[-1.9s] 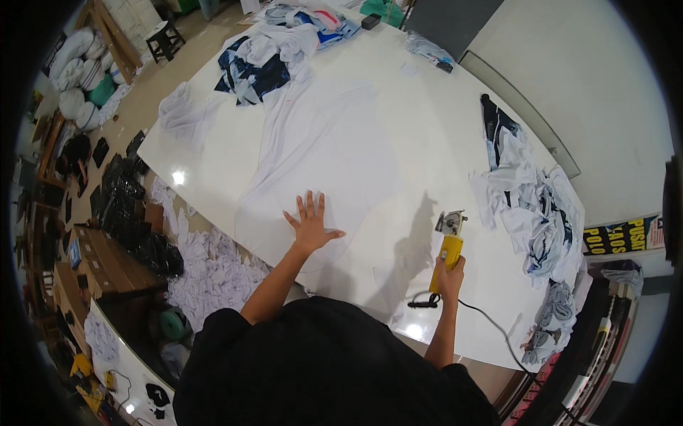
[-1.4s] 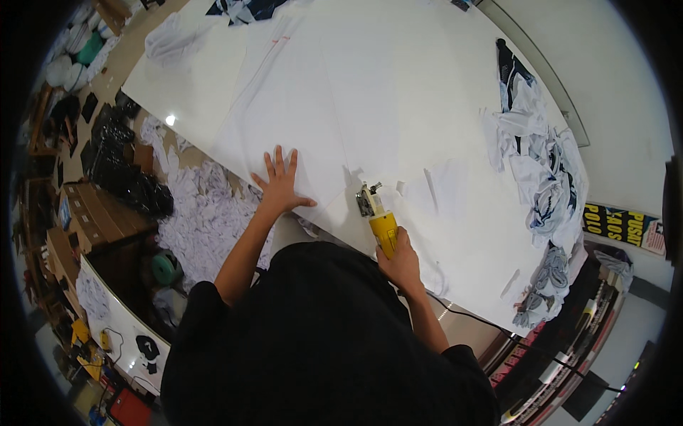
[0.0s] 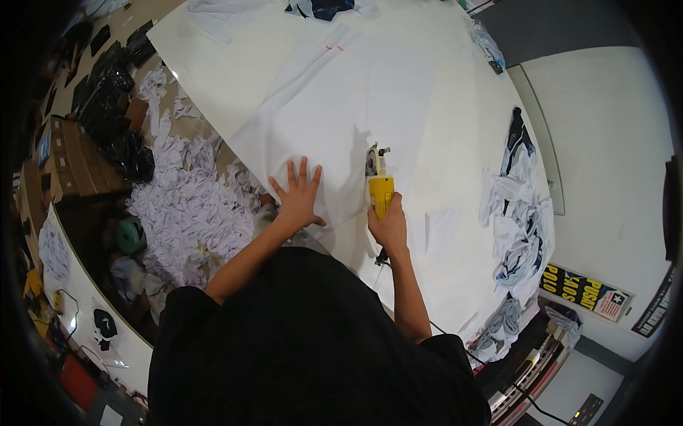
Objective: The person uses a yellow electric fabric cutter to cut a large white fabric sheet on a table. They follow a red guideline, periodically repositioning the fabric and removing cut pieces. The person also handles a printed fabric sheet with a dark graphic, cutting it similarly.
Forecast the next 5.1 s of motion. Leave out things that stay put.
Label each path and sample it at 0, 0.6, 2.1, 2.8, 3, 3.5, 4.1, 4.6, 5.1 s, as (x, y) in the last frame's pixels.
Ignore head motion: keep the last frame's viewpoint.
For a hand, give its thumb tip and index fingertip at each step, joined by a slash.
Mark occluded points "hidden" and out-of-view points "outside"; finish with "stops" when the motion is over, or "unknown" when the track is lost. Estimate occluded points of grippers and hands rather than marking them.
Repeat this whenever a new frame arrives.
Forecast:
yellow electric fabric cutter: (380, 186) (386, 142) (390, 65) (446, 179) (453, 245) (441, 252) (358, 238) (364, 212) (370, 205)
white fabric panel with red guideline: (326, 128) (328, 131) (316, 122) (306, 126) (324, 130) (369, 133) (333, 108) (327, 106) (321, 103)
left hand: (322, 227)/(317, 167) (326, 233)/(321, 174) (327, 230)/(322, 175) (340, 97)/(315, 68) (393, 126)/(395, 90) (370, 125)/(363, 92) (319, 151)/(323, 101) unknown
right hand: (373, 209)/(390, 199) (378, 163)/(395, 158) (380, 78)/(401, 77) (432, 184)/(446, 187) (439, 247)/(448, 251) (425, 259)/(436, 263) (346, 255)/(366, 253) (346, 226)/(369, 228) (353, 220)/(373, 221)

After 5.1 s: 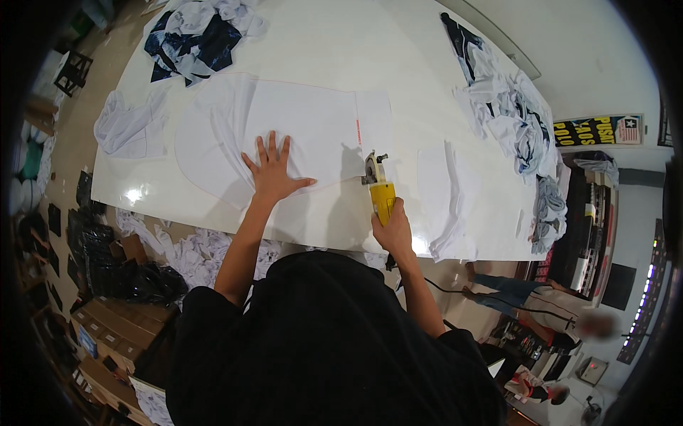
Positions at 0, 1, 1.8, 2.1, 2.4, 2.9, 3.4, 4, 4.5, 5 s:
yellow electric fabric cutter: (381, 193) (376, 141) (371, 85) (401, 145) (417, 206) (443, 235) (475, 235) (490, 216) (499, 217) (499, 217)
white fabric panel with red guideline: (280, 138) (273, 138) (266, 136) (267, 141) (274, 161) hidden hidden hidden hidden hidden
white fabric offcut strip: (446, 200) (446, 200) (446, 200) (446, 200) (446, 200) (446, 200) (455, 201) (333, 237) (348, 255) (336, 230)
left hand: (312, 183)/(284, 137) (314, 184)/(285, 139) (313, 182)/(286, 140) (279, 175)/(259, 154) (246, 154)/(250, 146) (342, 131)/(340, 103) (412, 220)/(418, 205) (295, 259)/(285, 257) (311, 254)/(298, 251) (326, 252)/(314, 252)
right hand: (376, 215)/(393, 203) (373, 162)/(388, 154) (368, 107)/(385, 101) (393, 159)/(406, 155) (406, 219)/(418, 211) (422, 242)/(431, 241) (459, 237)/(460, 241) (477, 218)/(475, 228) (409, 195)/(402, 190) (473, 93)/(476, 90)

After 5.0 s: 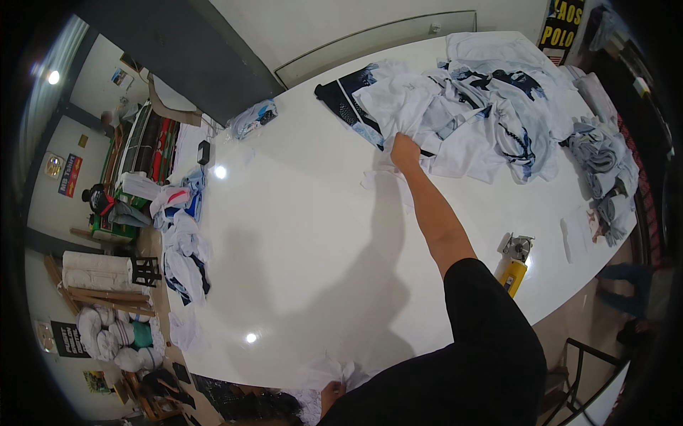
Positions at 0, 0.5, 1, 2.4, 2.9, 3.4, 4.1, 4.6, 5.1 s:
large white fabric sheet with dark blue graphic: (406, 115) (385, 260) (328, 327) (299, 339) (300, 337) (263, 362) (279, 338) (287, 319) (265, 341)
smaller navy and white printed fabric piece: (350, 99) (350, 99) (350, 99) (350, 99) (389, 107) (412, 141) stops
left hand: (346, 385)/(341, 386) (310, 353)/(292, 338) (211, 388)/(205, 378) (299, 356)/(274, 339) (292, 361)/(286, 355) (136, 351)/(134, 336) (186, 341)/(194, 343) (325, 343)/(319, 330) (258, 379)/(252, 377)
right hand: (394, 145)/(396, 137) (303, 372)/(292, 370) (387, 310)/(379, 282) (314, 251)/(314, 236) (449, 118)/(452, 105) (341, 329)/(337, 295) (483, 211)/(494, 201) (360, 293)/(342, 275) (349, 292)/(335, 278)

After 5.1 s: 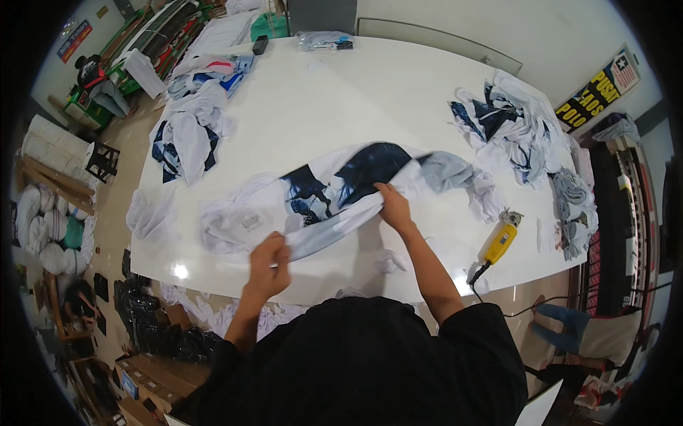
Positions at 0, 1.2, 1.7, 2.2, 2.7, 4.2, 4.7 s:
large white fabric sheet with dark blue graphic: (331, 197) (357, 191) (326, 56) (363, 113) (352, 145) (356, 172) (369, 179)
left hand: (285, 249)/(285, 242) (135, 146)/(139, 136) (127, 41)/(124, 32) (167, 177)/(176, 151) (262, 224)/(261, 216) (250, 231)/(224, 228) (326, 276)/(317, 265)
right hand: (380, 204)/(376, 185) (523, 182)/(513, 158) (557, 72)/(557, 66) (569, 147)/(565, 139) (511, 201)/(511, 190) (461, 212)/(473, 202) (400, 267)/(409, 256)

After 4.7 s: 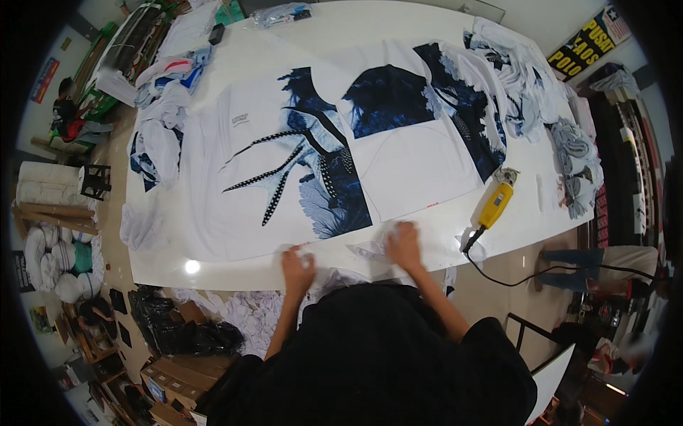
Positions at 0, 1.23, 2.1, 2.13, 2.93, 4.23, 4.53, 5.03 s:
yellow electric fabric cutter: (497, 200) (453, 244) (382, 254) (382, 253) (371, 213) (340, 120) (336, 110) (322, 63)
large white fabric sheet with dark blue graphic: (341, 149) (331, 153) (333, 165) (332, 164) hidden hidden (309, 165) (291, 161)
left hand: (311, 257)/(300, 246) (266, 239)/(231, 227) (277, 253)/(239, 224) (278, 252)/(239, 223) unknown
right hand: (387, 238)/(395, 225) (457, 259)/(452, 248) (392, 275)/(411, 245) (392, 274)/(411, 244) (386, 237)/(401, 205) (358, 145)/(373, 117) (354, 134)/(368, 107) (331, 79)/(344, 65)

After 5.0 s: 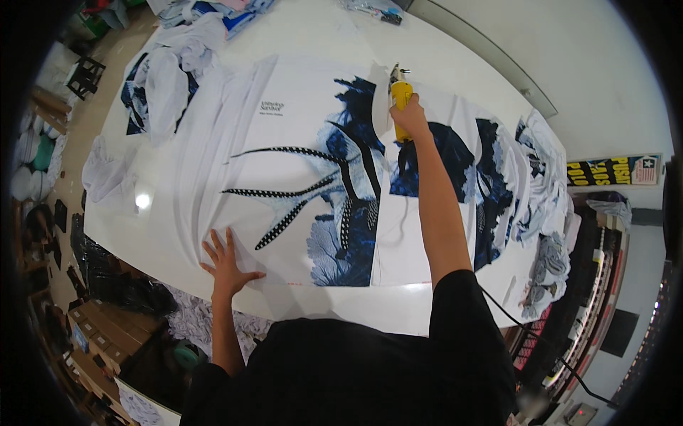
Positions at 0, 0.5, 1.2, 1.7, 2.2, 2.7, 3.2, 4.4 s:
yellow electric fabric cutter: (401, 94) (433, 162) (371, 259) (370, 248) (365, 239) (365, 228) (372, 212) (413, 189)
large white fabric sheet with dark blue graphic: (309, 176) (272, 187) (264, 202) (263, 201) (260, 201) (263, 199) (263, 199) (232, 208)
left hand: (262, 279)/(226, 228) (246, 244)/(225, 208) (301, 276)/(278, 224) (303, 276)/(280, 224) (305, 277)/(281, 225) (308, 280)/(285, 227) (310, 281)/(289, 230) (239, 282)/(223, 232)
right hand: (394, 109)/(412, 100) (423, 177)/(436, 171) (373, 282)/(388, 263) (370, 272)/(385, 253) (360, 263)/(379, 248) (354, 251)/(375, 243) (356, 229)/(380, 227) (401, 206)/(419, 204)

